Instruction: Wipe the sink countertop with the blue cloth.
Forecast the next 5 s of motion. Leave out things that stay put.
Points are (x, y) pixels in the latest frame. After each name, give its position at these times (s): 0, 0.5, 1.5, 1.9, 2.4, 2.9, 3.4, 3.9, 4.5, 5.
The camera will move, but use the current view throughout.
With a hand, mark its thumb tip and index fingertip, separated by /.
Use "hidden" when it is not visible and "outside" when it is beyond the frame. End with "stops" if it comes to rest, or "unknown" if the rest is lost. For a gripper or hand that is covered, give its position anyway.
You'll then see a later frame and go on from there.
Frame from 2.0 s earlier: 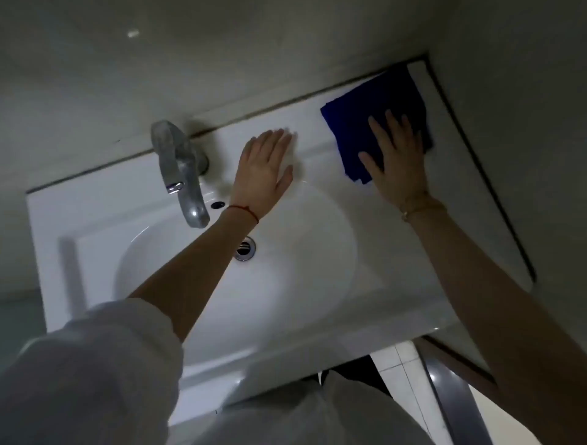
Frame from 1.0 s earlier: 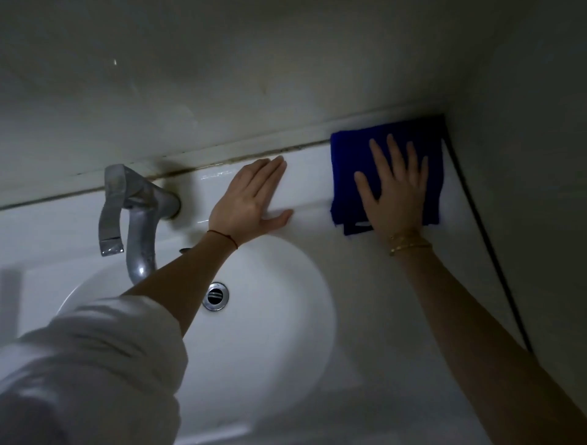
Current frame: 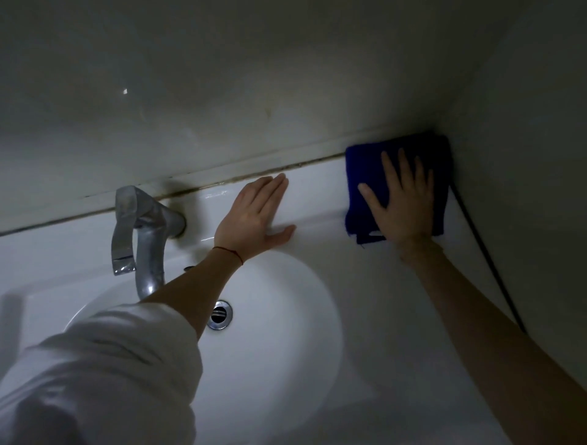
blue cloth: (398, 187) (394, 183) (363, 191) (428, 224) (416, 200) (382, 249) (373, 283) (353, 285) (389, 272) (395, 269)
right hand: (366, 185)/(390, 156) (374, 173)/(383, 154) (342, 194)/(347, 166) (407, 227)/(423, 199) (396, 193)/(410, 163) (360, 261)/(372, 227) (346, 284)/(363, 247) (328, 287)/(337, 252) (370, 266)/(371, 238) (377, 262)/(379, 235)

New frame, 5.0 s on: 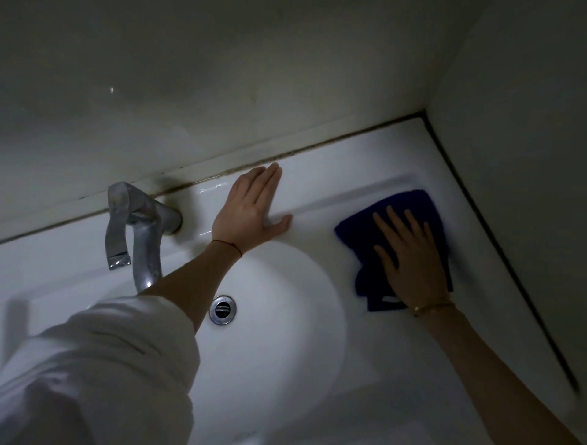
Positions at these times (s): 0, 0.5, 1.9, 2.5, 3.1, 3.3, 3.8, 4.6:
blue cloth: (396, 250) (399, 249) (377, 243) (354, 243) (372, 247) (371, 238) (371, 198) (378, 174)
right hand: (377, 243)/(378, 217) (380, 241)/(383, 215) (361, 236)/(362, 211) (336, 237)/(343, 210) (354, 244)/(354, 217) (351, 230)/(360, 205) (378, 177)/(375, 154) (350, 170)/(366, 139)

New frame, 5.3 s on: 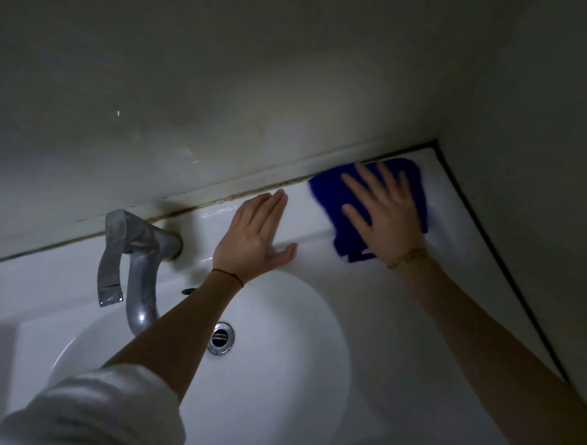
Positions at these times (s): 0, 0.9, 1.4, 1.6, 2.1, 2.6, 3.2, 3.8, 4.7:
blue cloth: (371, 207) (414, 194) (376, 204) (339, 221) (423, 219) (449, 269) (361, 298) (394, 275) (400, 286)
right hand: (350, 203)/(352, 175) (391, 187)/(403, 162) (357, 192)/(364, 166) (320, 222)/(316, 193) (406, 214)/(414, 185) (434, 270)/(434, 243) (332, 304)/(339, 264) (362, 274)/(385, 235) (378, 280)/(383, 249)

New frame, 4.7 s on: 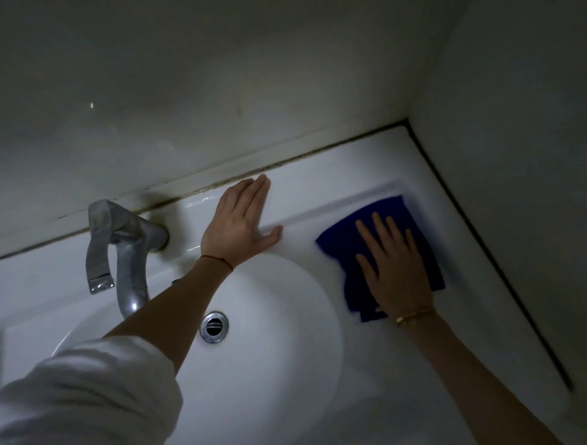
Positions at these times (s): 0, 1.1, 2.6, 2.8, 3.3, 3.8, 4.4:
blue cloth: (382, 258) (381, 242) (349, 255) (371, 253) (350, 198) (338, 189) (355, 181)
right hand: (361, 254)/(365, 224) (364, 236)/(373, 209) (329, 251)/(333, 224) (351, 248)/(350, 222) (359, 181)/(359, 164) (315, 187)/(324, 160) (340, 178)/(342, 153)

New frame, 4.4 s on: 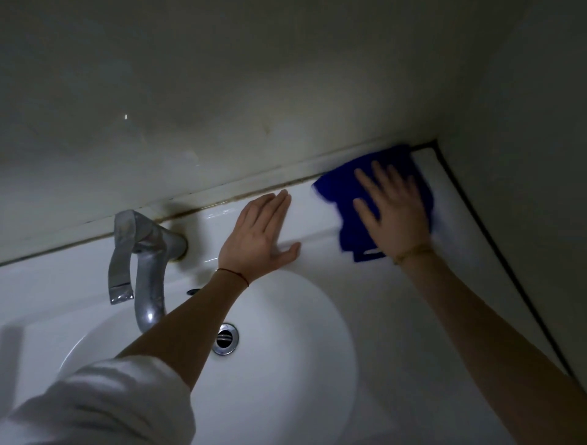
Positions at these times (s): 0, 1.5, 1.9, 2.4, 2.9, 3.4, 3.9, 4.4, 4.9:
blue cloth: (377, 202) (435, 229) (433, 226) (435, 232) (458, 279) (491, 337) (453, 270) (448, 255) (442, 250)
left hand: (297, 236)/(281, 195) (296, 239)/(282, 196) (340, 233)/(340, 182) (347, 229)/(353, 184) stops
right hand: (362, 199)/(365, 173) (416, 234)/(433, 194) (415, 227)/(432, 187) (419, 238)/(438, 197) (444, 280)/(467, 242) (476, 333)/(502, 298) (437, 270)/(462, 235) (435, 258)/(457, 224) (431, 253)/(451, 216)

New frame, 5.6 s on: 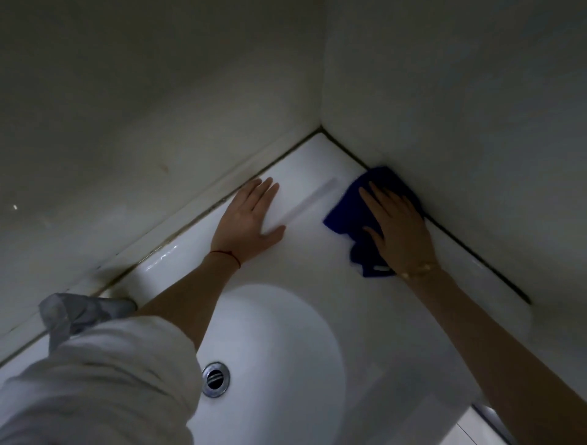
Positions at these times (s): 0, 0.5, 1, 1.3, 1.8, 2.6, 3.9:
blue cloth: (375, 220) (357, 204) (360, 207) (409, 252) (387, 233) (346, 191) (383, 230)
right hand: (368, 227)/(369, 191) (350, 211)/(350, 177) (353, 215)/(353, 179) (399, 257)/(402, 220) (377, 238)/(379, 203) (337, 198)/(335, 164) (376, 233)/(375, 200)

